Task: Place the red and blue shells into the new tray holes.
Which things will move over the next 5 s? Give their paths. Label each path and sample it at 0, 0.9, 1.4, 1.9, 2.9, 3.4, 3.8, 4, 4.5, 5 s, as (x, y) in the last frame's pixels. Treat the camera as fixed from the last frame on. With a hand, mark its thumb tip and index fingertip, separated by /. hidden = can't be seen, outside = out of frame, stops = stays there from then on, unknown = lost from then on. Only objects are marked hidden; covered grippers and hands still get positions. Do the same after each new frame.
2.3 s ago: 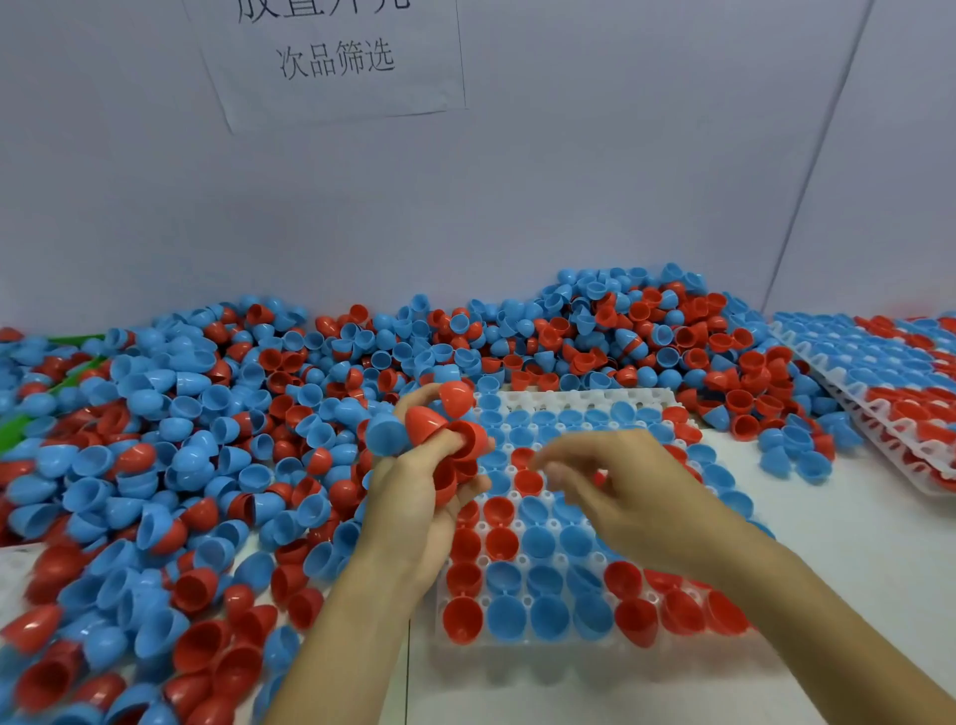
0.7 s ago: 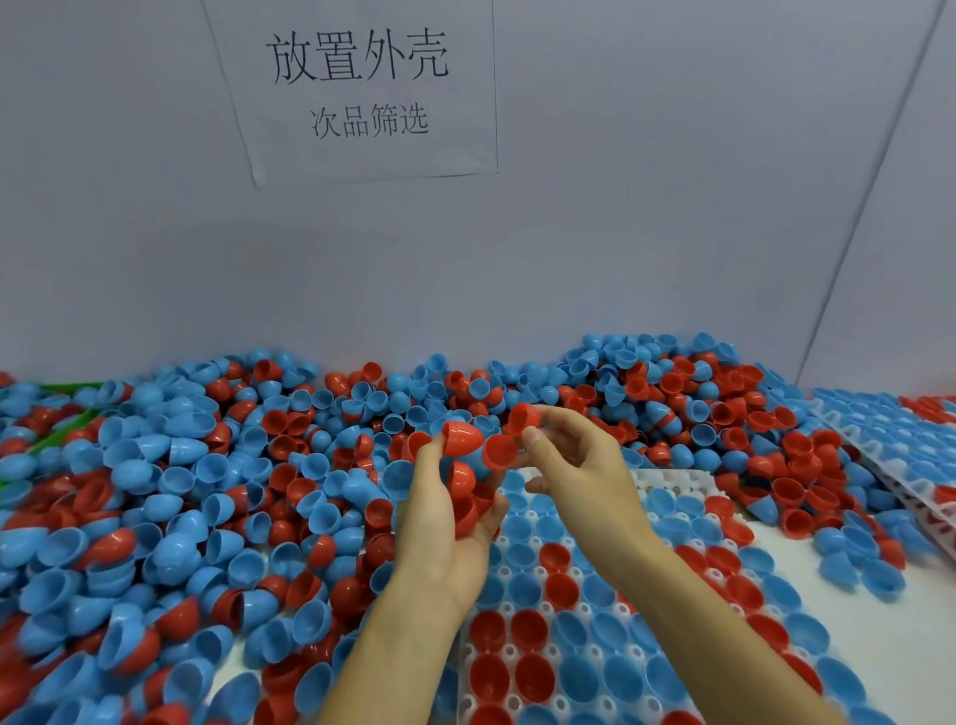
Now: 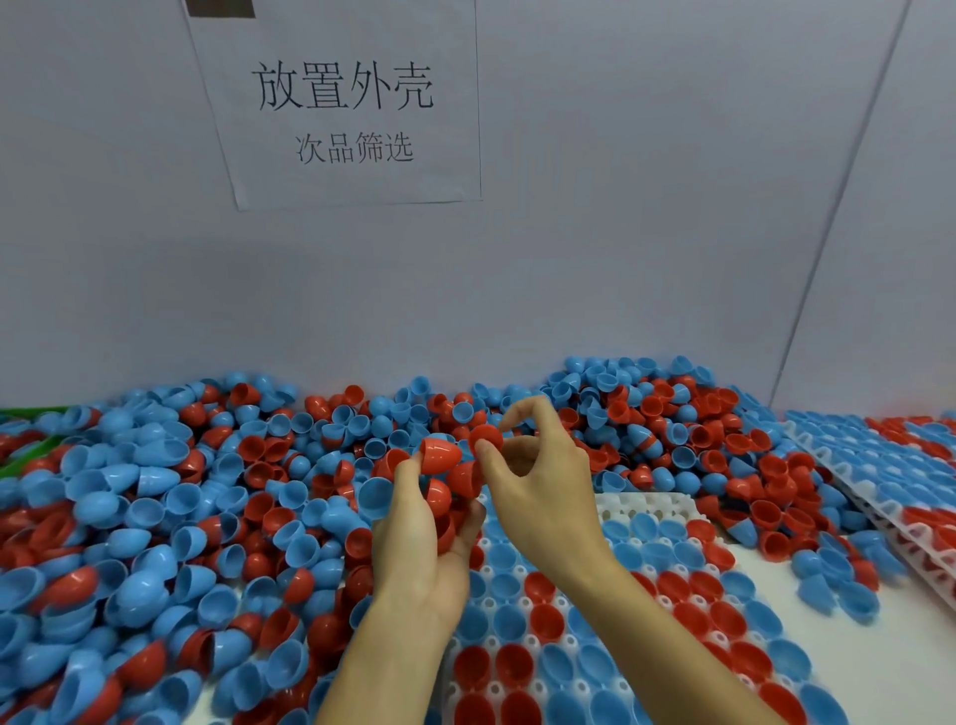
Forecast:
handful of red and blue shells: (435, 484) (427, 491) (442, 501) (447, 504) (379, 485) stops
red shell halves: (478, 454) (493, 472) (487, 482) (486, 485) (524, 498) stops
left hand: (441, 449)/(460, 455) (440, 453)/(452, 466) (458, 468)/(471, 483) (459, 469)/(472, 479) (385, 442)/(405, 456) (375, 441)/(400, 453) (378, 441)/(402, 456) stops
right hand: (477, 439)/(493, 428) (503, 440)/(506, 437) (493, 452)/(502, 459) (512, 475)/(470, 465) (535, 488)/(520, 490) (534, 490)/(521, 498) (533, 489)/(519, 485) (542, 487)/(533, 493) stops

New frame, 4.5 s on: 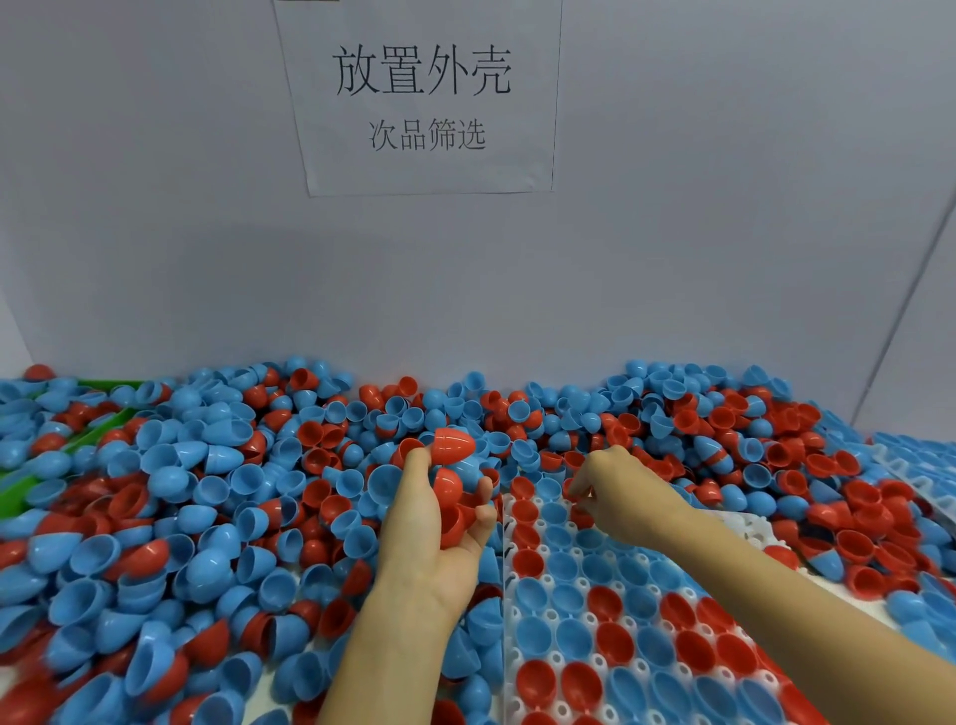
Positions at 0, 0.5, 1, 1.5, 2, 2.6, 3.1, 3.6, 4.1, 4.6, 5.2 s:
handful of red and blue shells: (447, 484) (448, 485) (462, 485) (462, 488) (458, 490) (458, 501) (477, 501) (472, 499) (479, 495) (484, 489) (470, 486)
red shell halves: hidden hidden hidden hidden hidden (474, 479) (540, 448) (613, 505) stops
left hand: (450, 437)/(466, 454) (449, 438)/(470, 453) (470, 444)/(484, 455) (470, 446)/(481, 462) (470, 461)/(477, 466) (482, 460)/(496, 470) (500, 470)/(507, 482) (493, 465)/(497, 476) (510, 462)/(510, 464) (508, 453)/(515, 471) (491, 434)/(520, 467)
right hand: (598, 496)/(582, 508) (597, 489)/(588, 505) (518, 429)/(507, 427) (497, 456)/(496, 435) (480, 456)/(503, 521) (477, 491)/(497, 495) (552, 442)/(529, 437) (631, 503)/(630, 518) (633, 506)/(631, 519) (524, 419)/(528, 444) (503, 440)/(571, 482)

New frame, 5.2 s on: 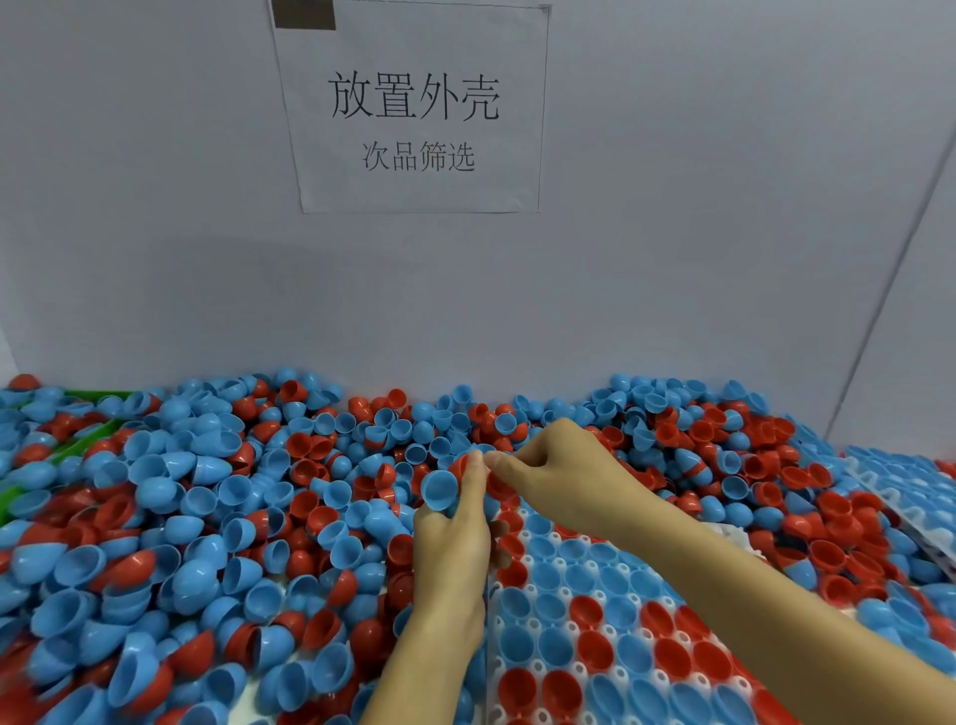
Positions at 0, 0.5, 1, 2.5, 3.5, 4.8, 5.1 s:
handful of red and blue shells: (456, 496) (481, 505) (458, 507) (482, 529) (486, 523) (509, 533) (515, 547)
red shell halves: hidden (494, 485) (615, 470) hidden (620, 520) stops
blue shell halves: hidden hidden hidden (503, 489) (653, 463) hidden hidden
left hand: (476, 446)/(504, 478) (473, 445)/(517, 476) (436, 442)/(483, 464) (461, 443)/(516, 463) (475, 445)/(515, 458) (485, 445)/(539, 464) (482, 445)/(566, 491)
right hand: (488, 452)/(552, 492) (485, 475)/(508, 491) (622, 472)/(613, 474) (515, 481)/(506, 461) (642, 458)/(641, 455) (544, 468)/(525, 467) (502, 498)/(480, 476)

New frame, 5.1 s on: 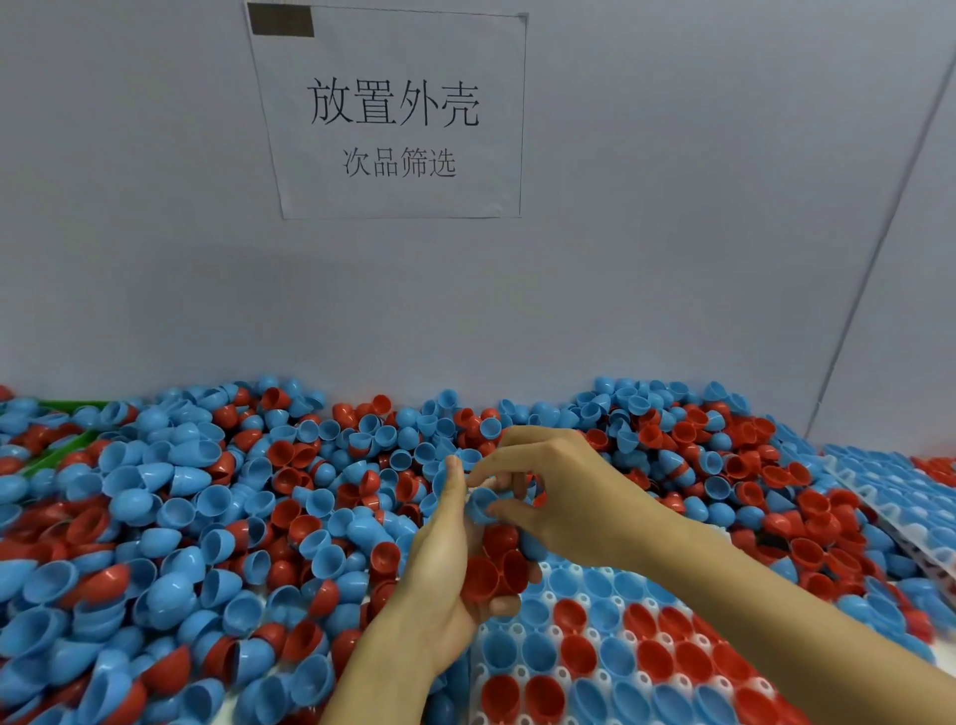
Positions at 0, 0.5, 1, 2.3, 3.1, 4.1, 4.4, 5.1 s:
handful of red and blue shells: (496, 553) (493, 560) (505, 566) (470, 503) (476, 503) (479, 515) (480, 523) (495, 522)
blue shell halves: (481, 505) (504, 479) (508, 481) (658, 505) (662, 528) hidden hidden hidden
left hand: (463, 450)/(547, 496) (475, 457)/(531, 495) (539, 497)/(541, 502) (509, 510)/(510, 464) (507, 503)/(505, 458) (475, 478)/(492, 448) (476, 492)/(496, 448) (505, 482)/(499, 449)
right hand: (484, 503)/(461, 482) (518, 476)/(503, 462) (534, 486)/(510, 478) (690, 497)/(669, 507) (662, 527)/(650, 517) (659, 510)/(638, 508) (667, 501)/(642, 499) (520, 483)/(515, 501)

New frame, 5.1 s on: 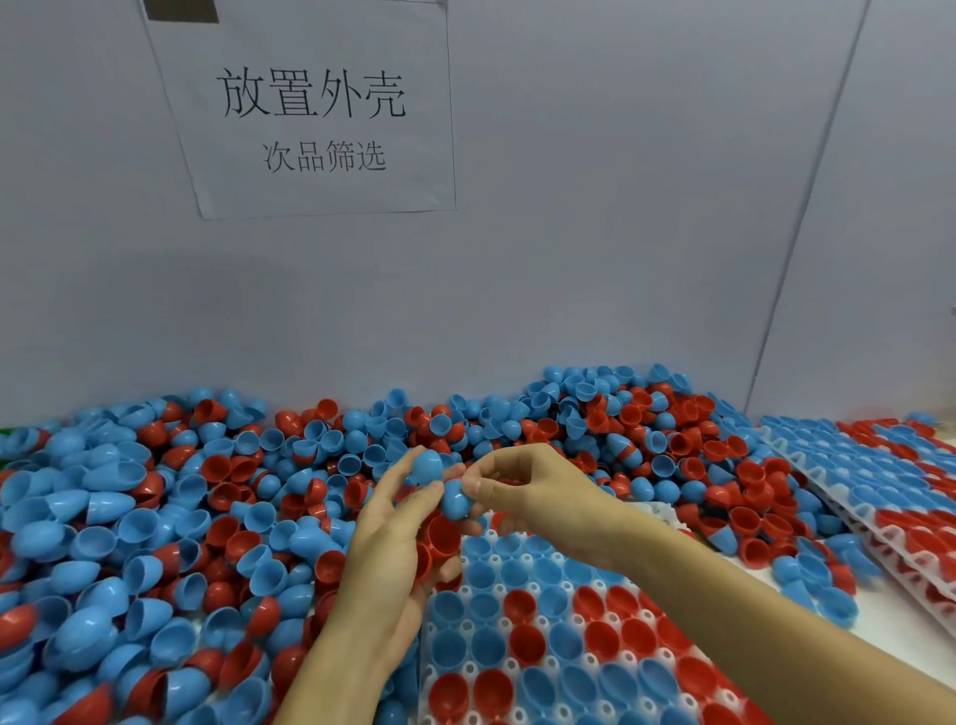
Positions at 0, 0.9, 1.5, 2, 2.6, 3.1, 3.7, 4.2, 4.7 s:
handful of red and blue shells: (436, 520) (428, 510) (447, 549) (444, 599) (442, 549) (453, 525) (442, 549) (457, 583) (365, 532)
blue shell halves: (454, 499) (463, 494) (462, 498) (479, 525) (632, 506) hidden hidden hidden hidden
red shell halves: hidden hidden hidden hidden hidden (477, 502) (446, 476) (486, 484) (667, 495)
left hand: (444, 479)/(439, 445) (430, 476)/(444, 476) (472, 500)/(474, 532) (501, 552)/(501, 563) (448, 502)/(460, 512) (461, 486)/(471, 467) (440, 458)/(471, 490) (469, 479)/(497, 513) (376, 515)/(400, 482)
right hand: (459, 478)/(455, 497) (463, 482)/(444, 498) (471, 522)/(456, 475) (487, 520)/(470, 520) (641, 508)/(625, 501) (524, 491)/(514, 509) (471, 497)/(467, 487) (486, 481)/(475, 472) (684, 497)/(683, 511)

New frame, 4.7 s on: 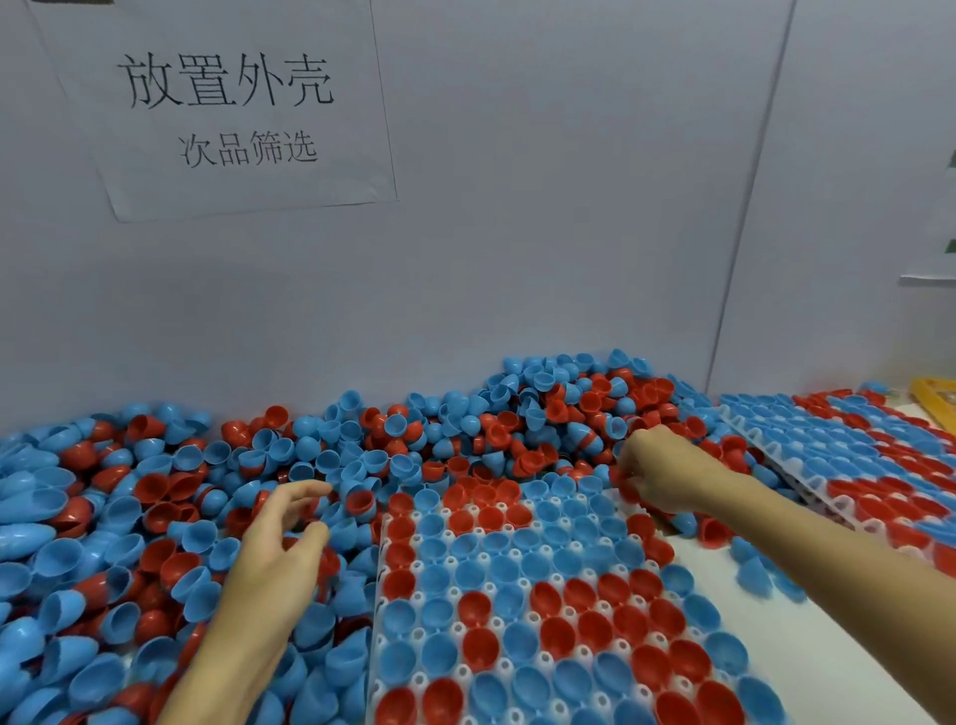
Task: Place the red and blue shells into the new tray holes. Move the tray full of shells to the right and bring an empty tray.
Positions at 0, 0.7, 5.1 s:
handful of red and blue shells: (306, 546) (309, 525) hidden
left hand: (319, 526)/(342, 490) (323, 497)/(360, 494) unknown

